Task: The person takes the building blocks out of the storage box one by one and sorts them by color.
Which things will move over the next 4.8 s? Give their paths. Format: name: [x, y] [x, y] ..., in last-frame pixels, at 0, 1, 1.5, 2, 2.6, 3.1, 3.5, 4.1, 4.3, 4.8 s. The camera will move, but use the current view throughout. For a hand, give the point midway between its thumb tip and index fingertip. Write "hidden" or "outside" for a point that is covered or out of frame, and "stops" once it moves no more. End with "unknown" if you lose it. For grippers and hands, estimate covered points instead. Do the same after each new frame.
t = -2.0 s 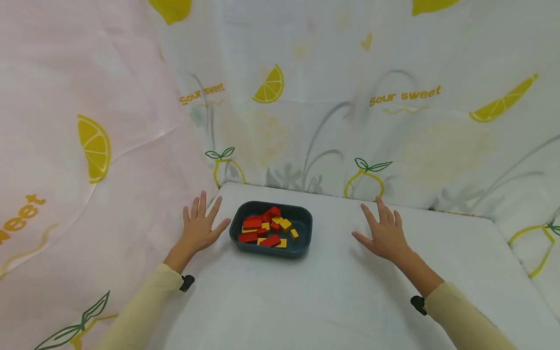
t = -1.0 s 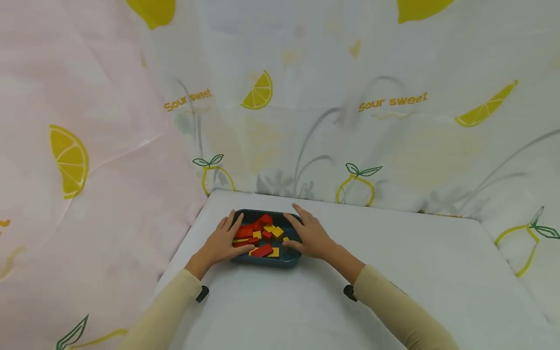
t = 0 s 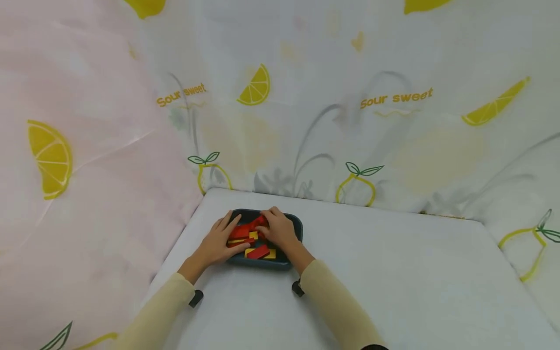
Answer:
red arch block: [260, 222] [257, 226] [259, 226] [256, 228] [261, 223] [269, 217] [282, 208] [302, 215] [304, 221] [301, 226]
right hand: [253, 221] [249, 226] [251, 225] [249, 230] [255, 227] [264, 219] [278, 211] [297, 217] [300, 224] [298, 227]

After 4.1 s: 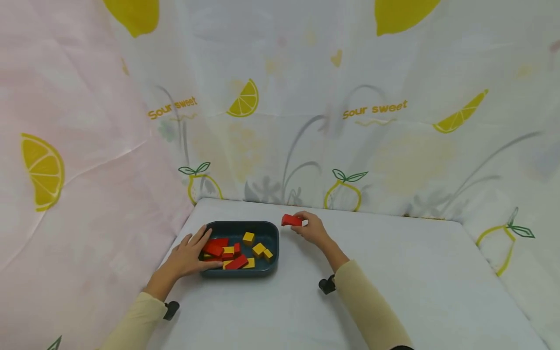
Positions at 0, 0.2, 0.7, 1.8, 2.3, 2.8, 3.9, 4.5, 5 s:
right hand: [287, 223] [290, 229] [288, 233] [291, 232] [291, 233] [290, 227] [257, 220] [231, 243] [223, 262]

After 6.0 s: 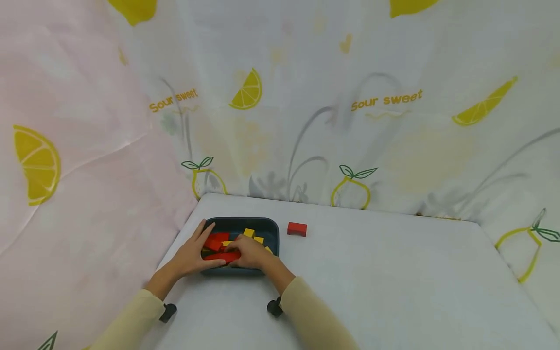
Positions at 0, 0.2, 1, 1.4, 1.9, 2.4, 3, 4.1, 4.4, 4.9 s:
red rectangular block: [229, 257] [229, 252] [231, 245] [232, 248] [232, 243] [250, 233] [270, 233] [321, 231] [317, 232] [315, 233]
right hand: [220, 261] [220, 256] [221, 249] [222, 250] [222, 246] [240, 237] [261, 235] [316, 235] stops

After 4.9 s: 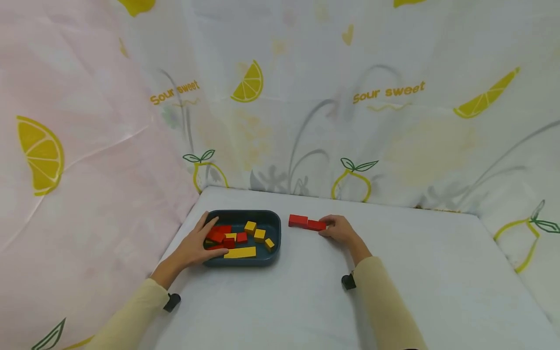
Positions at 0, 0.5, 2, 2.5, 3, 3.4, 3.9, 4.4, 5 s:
right hand: [316, 229] [315, 227] [314, 226] [315, 220] [294, 210] [259, 228] [235, 237] [222, 238] [214, 240]

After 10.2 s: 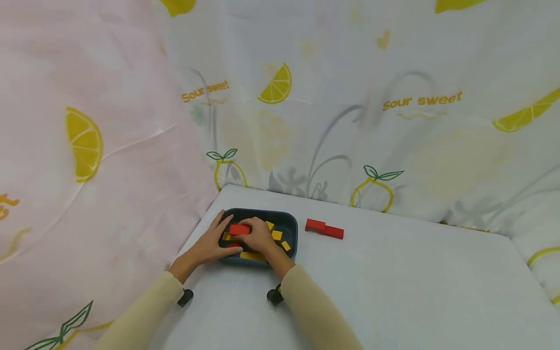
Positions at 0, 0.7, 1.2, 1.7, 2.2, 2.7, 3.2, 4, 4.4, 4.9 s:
red rectangular block: [240, 229] [247, 223] [271, 224] [302, 231] [324, 232] [345, 230] [357, 237] stops
right hand: [231, 231] [238, 225] [261, 228] [293, 233] [316, 235] [337, 234] [352, 240] stops

